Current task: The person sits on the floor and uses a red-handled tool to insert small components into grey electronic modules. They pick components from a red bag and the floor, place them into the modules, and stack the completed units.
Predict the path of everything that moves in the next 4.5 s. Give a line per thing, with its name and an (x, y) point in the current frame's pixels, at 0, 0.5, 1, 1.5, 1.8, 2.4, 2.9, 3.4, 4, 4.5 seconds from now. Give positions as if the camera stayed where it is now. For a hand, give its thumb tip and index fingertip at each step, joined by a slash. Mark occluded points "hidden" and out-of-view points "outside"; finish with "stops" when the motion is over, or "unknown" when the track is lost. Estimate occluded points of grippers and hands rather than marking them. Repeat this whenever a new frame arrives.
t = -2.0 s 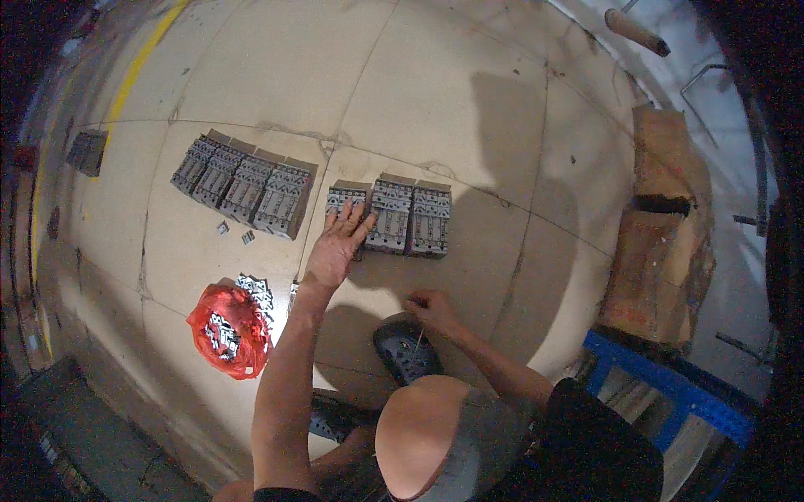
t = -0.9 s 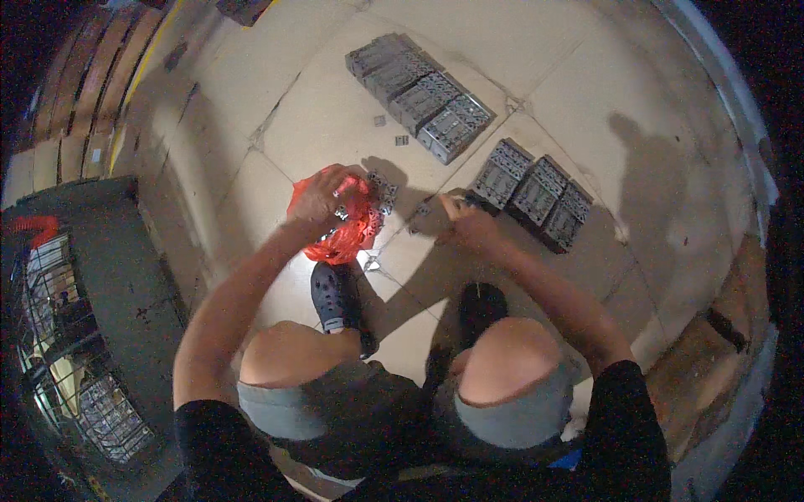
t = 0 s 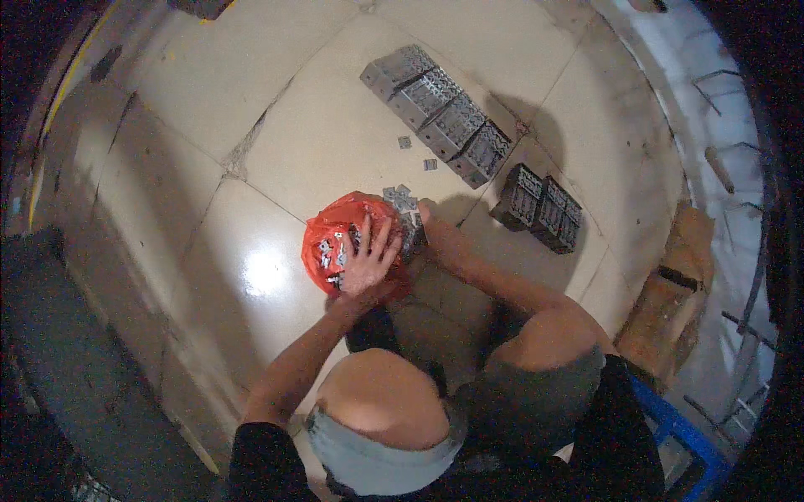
red-handled T-shaped tool: (439, 210) (435, 194) (431, 178) (426, 171) (429, 173) (421, 175) (418, 165) (440, 204) (473, 243) (499, 246)
red plastic bag of small metal parts: (352, 245) (334, 233) (304, 215) (308, 208) stops
small square metal plate: (404, 142) (404, 142) (404, 142) (404, 142) (393, 138) (370, 130) (352, 125) (371, 110) stops
small square metal plate: (430, 164) (430, 164) hidden hidden hidden hidden hidden (355, 124) (354, 120) (354, 117)
left hand: (394, 280)/(396, 238) (379, 252)/(367, 207) (337, 226)/(329, 185) (372, 188)/(390, 166) (400, 153)/(413, 135) (368, 140)/(369, 130) (354, 128)/(348, 121) (365, 143)/(347, 124) (356, 126)/(355, 112) (476, 191)/(478, 171)
right hand: (422, 242)/(422, 208) (387, 218)/(380, 182) (427, 180)/(428, 163) (421, 168)/(419, 162) (421, 173)/(421, 165) (414, 174)/(413, 167) (407, 165)/(404, 153) (425, 203)/(423, 199) (466, 243)/(462, 238) (485, 246)/(486, 235)

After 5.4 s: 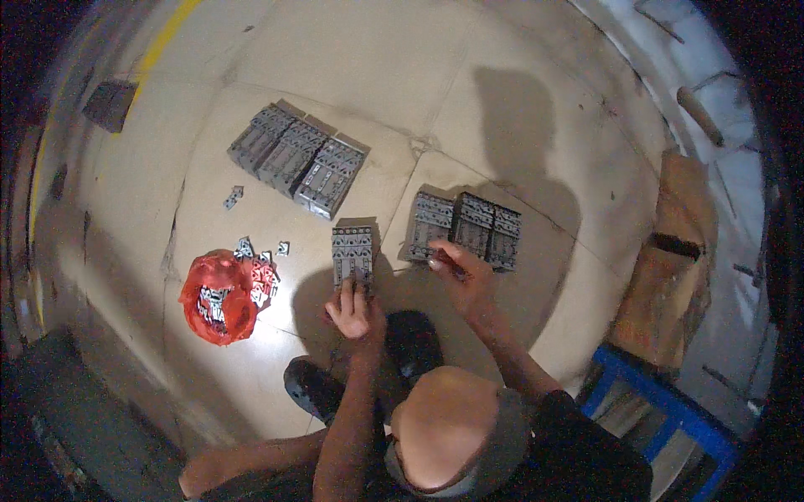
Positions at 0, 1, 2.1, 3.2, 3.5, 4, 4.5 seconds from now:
red-handled T-shaped tool: (448, 262) (395, 215) hidden (375, 215) (374, 222) (380, 285) (415, 249)
grey electronic module: (353, 256) (358, 258) (344, 253) (361, 256) (362, 261) (366, 246) (365, 261)
left hand: (374, 292)/(360, 280) (347, 261)/(337, 254) (376, 261)/(341, 246) (370, 265)/(335, 248) (361, 259)/(340, 237) (366, 248)/(361, 223) (344, 241)/(329, 229)
right hand: (436, 263)/(435, 243) (395, 224)/(383, 201) (333, 274)/(348, 258) (365, 233)/(360, 226) (362, 240)/(362, 233) (375, 264)/(369, 261) (381, 248)/(380, 243)

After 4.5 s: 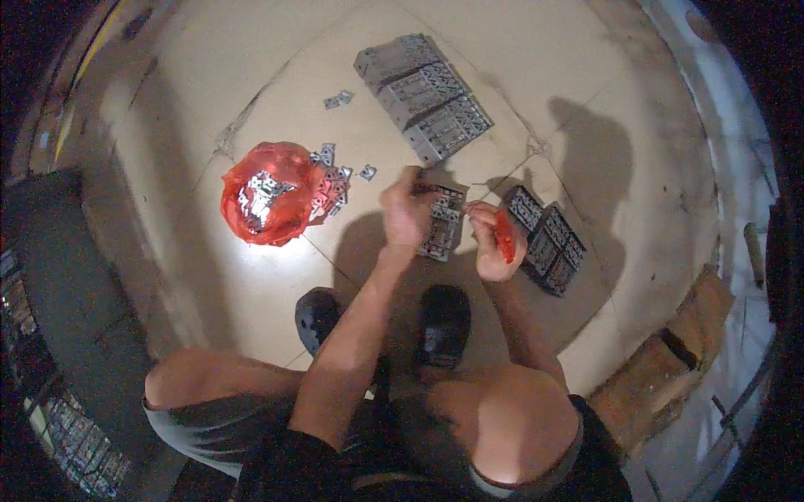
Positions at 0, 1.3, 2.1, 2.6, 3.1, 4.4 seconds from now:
red-handled T-shaped tool: (504, 235) hidden (485, 201) (480, 206) (477, 200) (474, 271)
left hand: (430, 194)/(421, 176) (456, 240)/(414, 212) (462, 248)/(414, 204) (460, 251)/(416, 204) (467, 246)/(423, 201) (448, 219)/(449, 191)
right hand: (472, 218)/(474, 213) (451, 211)/(453, 189) (455, 206)/(453, 195) (455, 211)/(454, 203) (457, 210)/(457, 203) (459, 247)/(457, 240)

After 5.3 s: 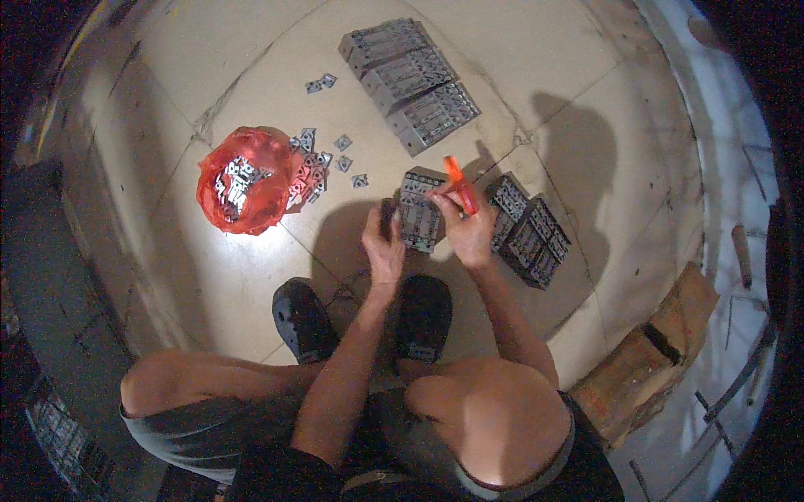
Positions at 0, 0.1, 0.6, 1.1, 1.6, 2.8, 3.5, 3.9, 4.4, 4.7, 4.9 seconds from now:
red-handled T-shaped tool: (461, 186) (443, 203) (438, 200) (433, 197) (429, 194) (431, 210) (434, 229) (460, 198) (454, 226) (475, 200) (479, 230)
grey electronic module: (420, 211) (420, 211) (411, 201) (410, 190) (420, 214) (425, 210) (421, 211) (425, 217) stops
left hand: (398, 215)/(386, 198) (408, 218)/(388, 196) (440, 229)/(407, 194) (429, 222)/(403, 196) (411, 207)/(398, 165) (404, 210)/(410, 174) (408, 210)/(415, 182) (414, 213)/(418, 182) stops
right hand: (437, 198)/(441, 190) (435, 202)/(434, 192) (425, 193)/(429, 170) (390, 221)/(406, 206) (417, 198)/(422, 187) (418, 212)/(417, 201) (422, 220)/(426, 210) (430, 207)/(433, 196) (433, 219)/(434, 212) (446, 203)/(472, 168) (457, 221)/(474, 202)

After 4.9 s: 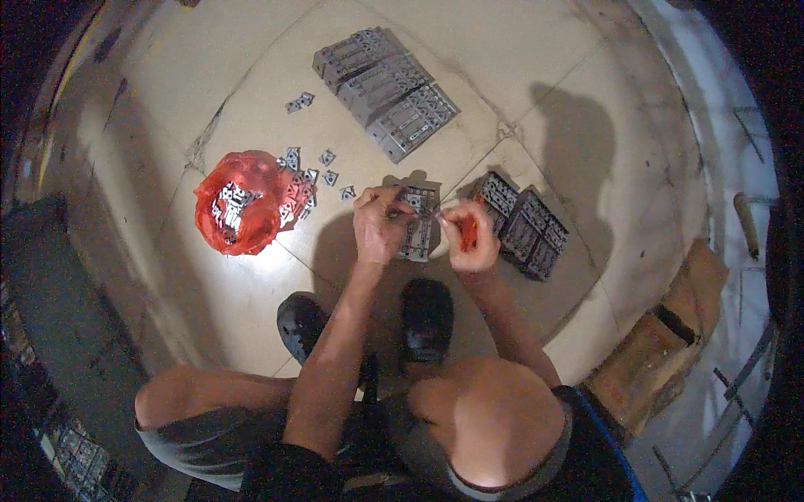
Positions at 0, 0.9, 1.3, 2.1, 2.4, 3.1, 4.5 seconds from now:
red-handled T-shaped tool: (467, 230) (426, 282) (419, 281) (403, 280) (409, 267) (415, 286) (408, 279)
left hand: (406, 215)/(403, 189) (383, 222)/(373, 209) (381, 221)/(371, 206) (381, 216)/(377, 200) (383, 218)/(378, 202) (390, 207)/(382, 190) (403, 220)/(408, 199)
right hand: (446, 223)/(459, 203) (420, 285)/(408, 276) (414, 285)/(399, 276) (398, 298)/(400, 300) (400, 284)/(395, 289) (415, 304)/(410, 297) (407, 296)/(399, 294)

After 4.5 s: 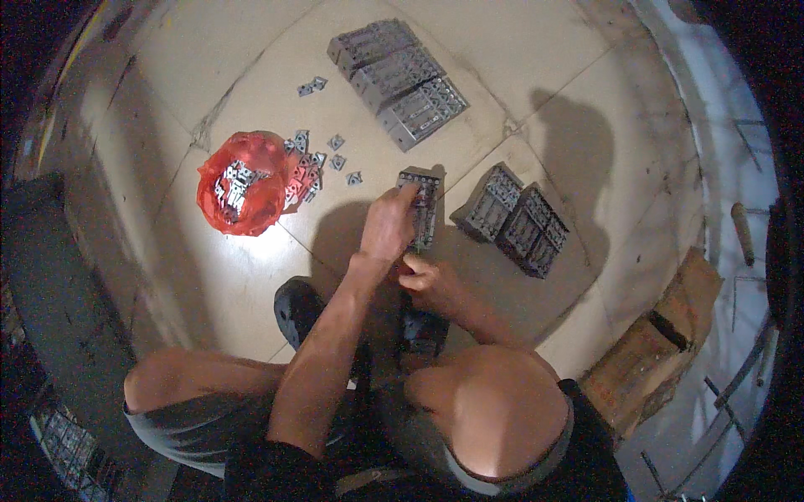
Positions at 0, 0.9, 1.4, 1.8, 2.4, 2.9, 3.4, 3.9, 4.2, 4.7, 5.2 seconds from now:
red-handled T-shaped tool: (410, 267) (417, 264) (461, 215) (441, 209) (446, 234) (454, 208) (433, 212) (421, 266) (480, 200) (450, 176) hidden
grey electronic module: (420, 210) (422, 210) (420, 210) (420, 210) (421, 210) (420, 210) (418, 209) (419, 208) (416, 209) (416, 209) (409, 184)
left hand: (408, 209)/(414, 188) (409, 212)/(414, 183) (412, 208)/(414, 182) (413, 209)/(413, 182) (412, 210)/(412, 180) (412, 208)/(412, 185) (413, 210)/(413, 183) (404, 204)/(396, 178) (368, 182)/(353, 164) (366, 183)/(349, 169) (436, 226)/(407, 192)
right hand: (407, 284)/(399, 282) (416, 267)/(411, 257) (445, 218)/(445, 214) (436, 211)/(437, 209) (431, 236)/(429, 229) (435, 211)/(435, 212) (424, 220)/(423, 217) (423, 268)/(415, 250) (458, 200)/(462, 179) (448, 179)/(439, 161) (398, 186)/(410, 165)

